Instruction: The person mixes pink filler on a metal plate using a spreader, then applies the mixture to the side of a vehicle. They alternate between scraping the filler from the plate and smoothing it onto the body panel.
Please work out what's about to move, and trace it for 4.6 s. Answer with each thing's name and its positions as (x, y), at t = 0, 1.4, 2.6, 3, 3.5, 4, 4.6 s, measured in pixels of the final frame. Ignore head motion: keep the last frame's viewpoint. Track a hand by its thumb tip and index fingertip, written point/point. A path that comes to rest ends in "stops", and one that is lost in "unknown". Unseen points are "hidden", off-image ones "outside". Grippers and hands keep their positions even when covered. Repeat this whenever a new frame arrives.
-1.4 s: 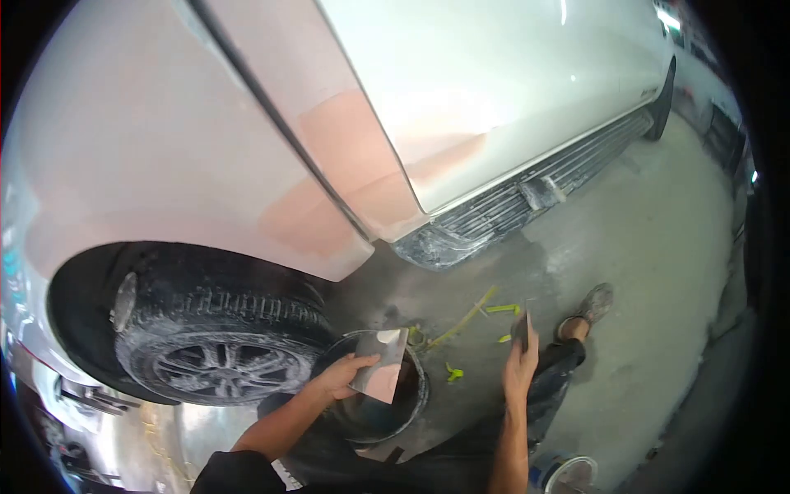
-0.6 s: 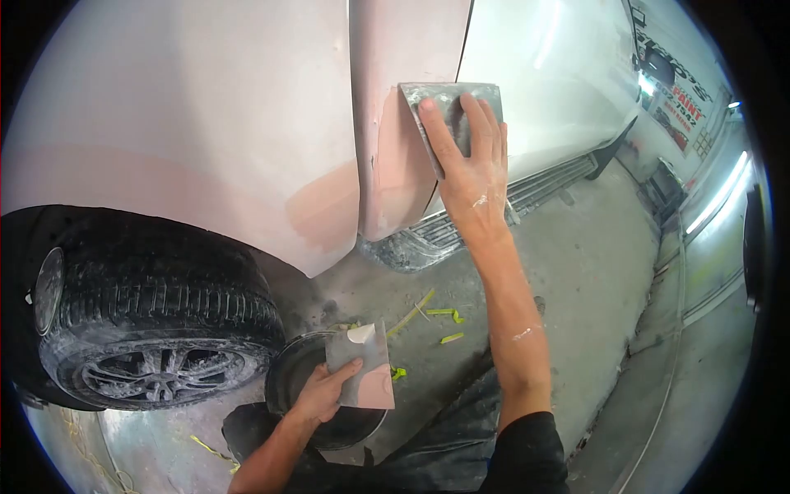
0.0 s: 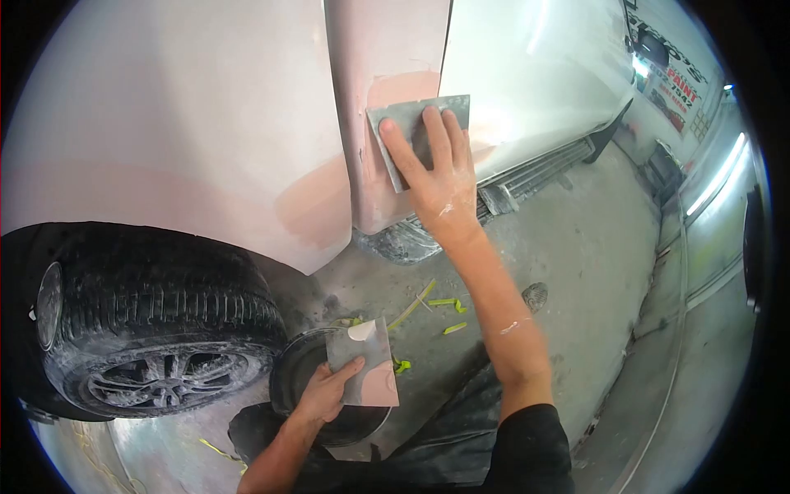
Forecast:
metal mixing plate with dabs of pink and white filler: (363, 364) (354, 347) (362, 357) (356, 358) (350, 355) (363, 359) (232, 451)
flat metal spreader with filler along one edge: (420, 138) (425, 284) (433, 141) (426, 148) (424, 314) (447, 408) (486, 345)
left hand: (359, 359)/(366, 353) (344, 347)/(350, 338) (354, 354)/(366, 348) (352, 357)/(362, 347) (345, 355)/(360, 357) (344, 356)/(356, 351) (220, 448)/(236, 455)
right hand: (407, 159)/(385, 126) (421, 310)/(405, 272) (441, 171)/(404, 126) (415, 178)/(373, 138) (426, 334)/(406, 298) (431, 422)/(432, 398) (501, 353)/(505, 331)

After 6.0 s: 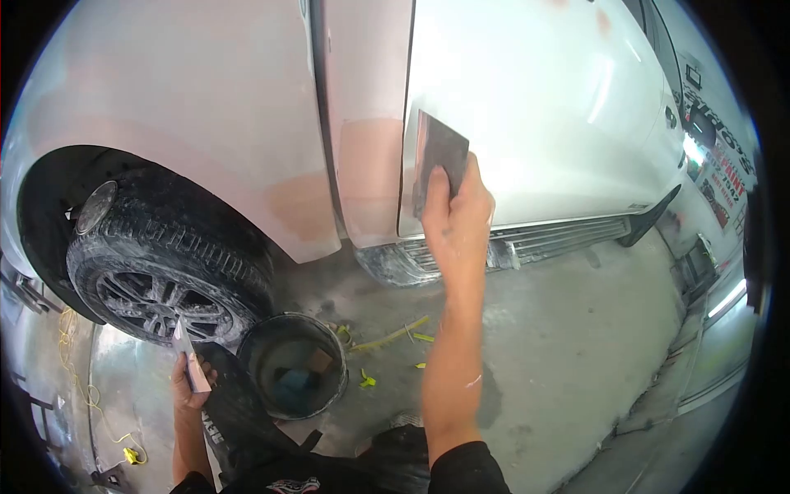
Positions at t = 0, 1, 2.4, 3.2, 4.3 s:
metal mixing plate with dabs of pink and white filler: (189, 356) (188, 359) (228, 361) (335, 341) (289, 333)
flat metal spreader with filler along one edge: (439, 163) (420, 159) (383, 333) (395, 371) (424, 316)
left hand: (178, 352)/(192, 359) (177, 354)/(189, 360) (214, 355)/(226, 354) (331, 340)/(341, 333) (282, 331)/(284, 321)
right hand: (443, 174)/(444, 167) (423, 160)/(427, 162) (392, 320)/(383, 311) (403, 349)/(385, 345) (440, 347)/(436, 309)

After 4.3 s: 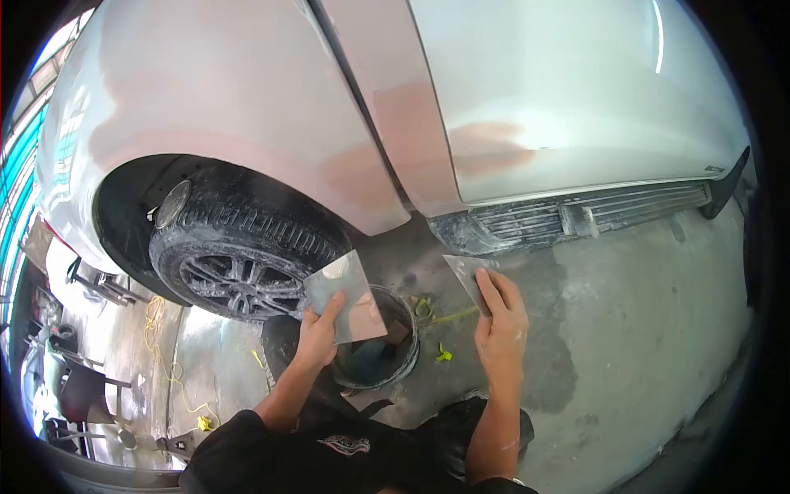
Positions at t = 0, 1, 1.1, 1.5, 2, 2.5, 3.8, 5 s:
metal mixing plate with dabs of pink and white filler: (346, 298) (274, 312) (275, 312) (275, 307) (274, 309) (271, 313) (304, 267) hidden
flat metal spreader with filler along one edge: (473, 279) (471, 288) (472, 290) (471, 301) (469, 313) (475, 301) (359, 320) (429, 205)
left hand: (338, 295)/(343, 286) (254, 308)/(276, 307) (253, 309)/(276, 305) (251, 304)/(275, 302) (251, 305)/(279, 307) (251, 310)/(277, 311) (301, 273)/(312, 284) (384, 339)/(381, 339)
right hand: (491, 314)/(483, 271) (490, 321)/(484, 288) (487, 325)/(484, 290) (490, 333)/(487, 298) (490, 346)/(485, 309) (485, 337)/(485, 293) (359, 342)/(340, 313) (423, 221)/(437, 197)

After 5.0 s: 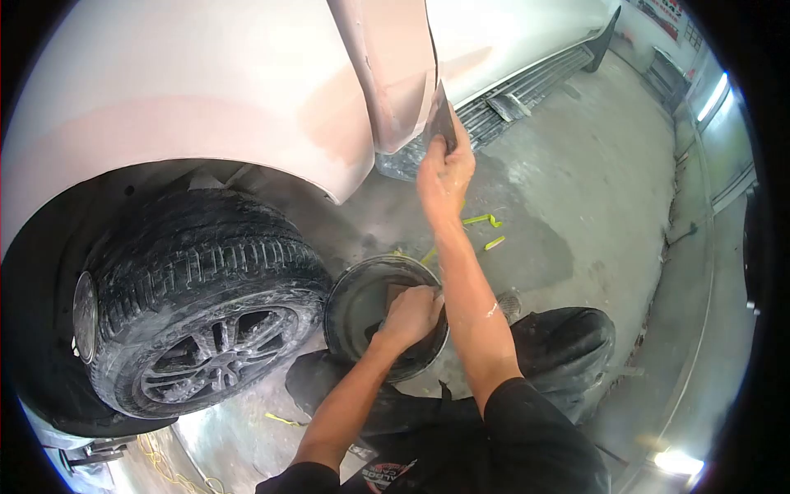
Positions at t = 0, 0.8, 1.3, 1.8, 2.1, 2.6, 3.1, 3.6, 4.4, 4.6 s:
metal mixing plate with dabs of pink and white filler: hidden hidden hidden hidden (455, 274) (456, 271) hidden hidden (400, 256) (403, 253)
flat metal spreader with filler along one edge: (441, 120) (440, 105) (425, 105) (422, 99) (388, 119) (389, 117) (424, 121) (414, 126) (455, 268) (482, 246)
left hand: (442, 299)/(434, 303) (440, 300)/(434, 298) (444, 295)/(436, 296) (443, 304)/(434, 298) (442, 305)/(435, 296) (438, 301)/(433, 295) (440, 296)/(434, 297) (438, 300)/(429, 303) (398, 260)/(402, 248) (400, 257)/(407, 254)
right hand: (443, 139)/(446, 107) (441, 122)/(446, 91) (427, 128)/(432, 95) (415, 122)/(424, 88) (399, 149)/(402, 112) (401, 149)/(404, 112) (426, 141)/(427, 113) (418, 144)/(420, 118) (479, 301)/(457, 270) (494, 282)/(469, 251)

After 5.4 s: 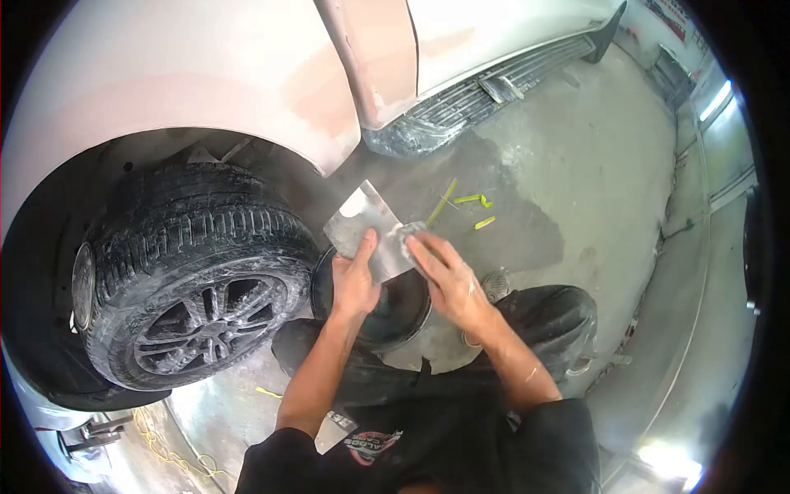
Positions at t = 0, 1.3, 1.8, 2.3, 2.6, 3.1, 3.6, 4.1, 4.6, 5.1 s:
metal mixing plate with dabs of pink and white filler: (370, 231) (380, 330) (332, 372) (310, 390) (306, 371) (300, 340) (324, 373) (343, 303) (351, 303) (350, 304)
flat metal spreader with filler along one edge: (413, 242) (403, 293) (335, 325) (313, 350) (318, 335) (325, 311) (331, 332) (365, 264) stops
left hand: (369, 233)/(370, 220) (382, 336)/(372, 314) (331, 376)/(317, 358) (309, 395)/(299, 378) (328, 371)/(324, 357) (324, 365)/(326, 367) (322, 376)/(317, 361) (342, 306)/(343, 294) (352, 300)/(356, 293) (350, 303)/(356, 295)
right hand: (439, 281)/(412, 246) (509, 304)/(515, 276) (504, 304)/(500, 320) (614, 351)/(558, 360) unknown

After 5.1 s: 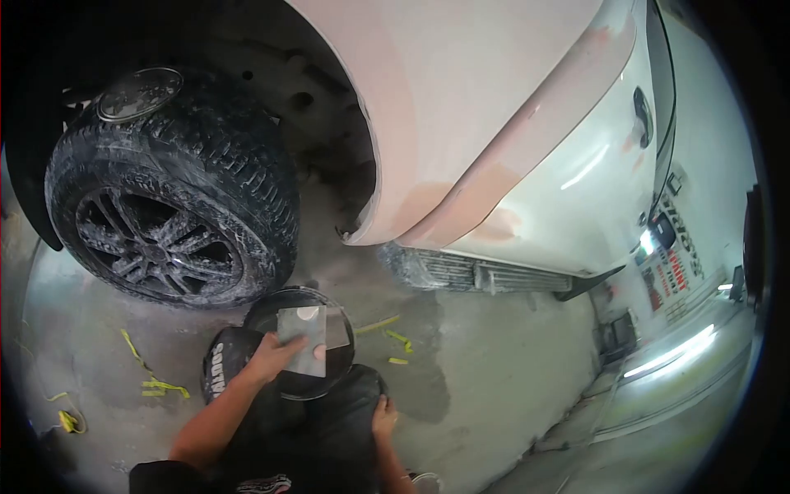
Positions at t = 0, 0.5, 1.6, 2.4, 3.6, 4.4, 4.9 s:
metal mixing plate with dabs of pink and white filler: (301, 341) (308, 345) (355, 350) (342, 303) (346, 304) (359, 343) (363, 327)
flat metal spreader with filler along one edge: (334, 327) (338, 334) (394, 349) (374, 363) (372, 332) (397, 342) (397, 324)
left hand: (305, 340)/(308, 338) (310, 344)/(311, 336) (358, 353)/(362, 343) (345, 303)/(351, 304) (349, 303)/(359, 300) (366, 340)/(368, 341) (370, 322)/(370, 324)
right hand: (382, 397)/(382, 402) (383, 397)/(385, 397) (397, 378)/(386, 363) (381, 374)/(375, 350) (369, 362)/(359, 340) (408, 379)/(405, 366) outside

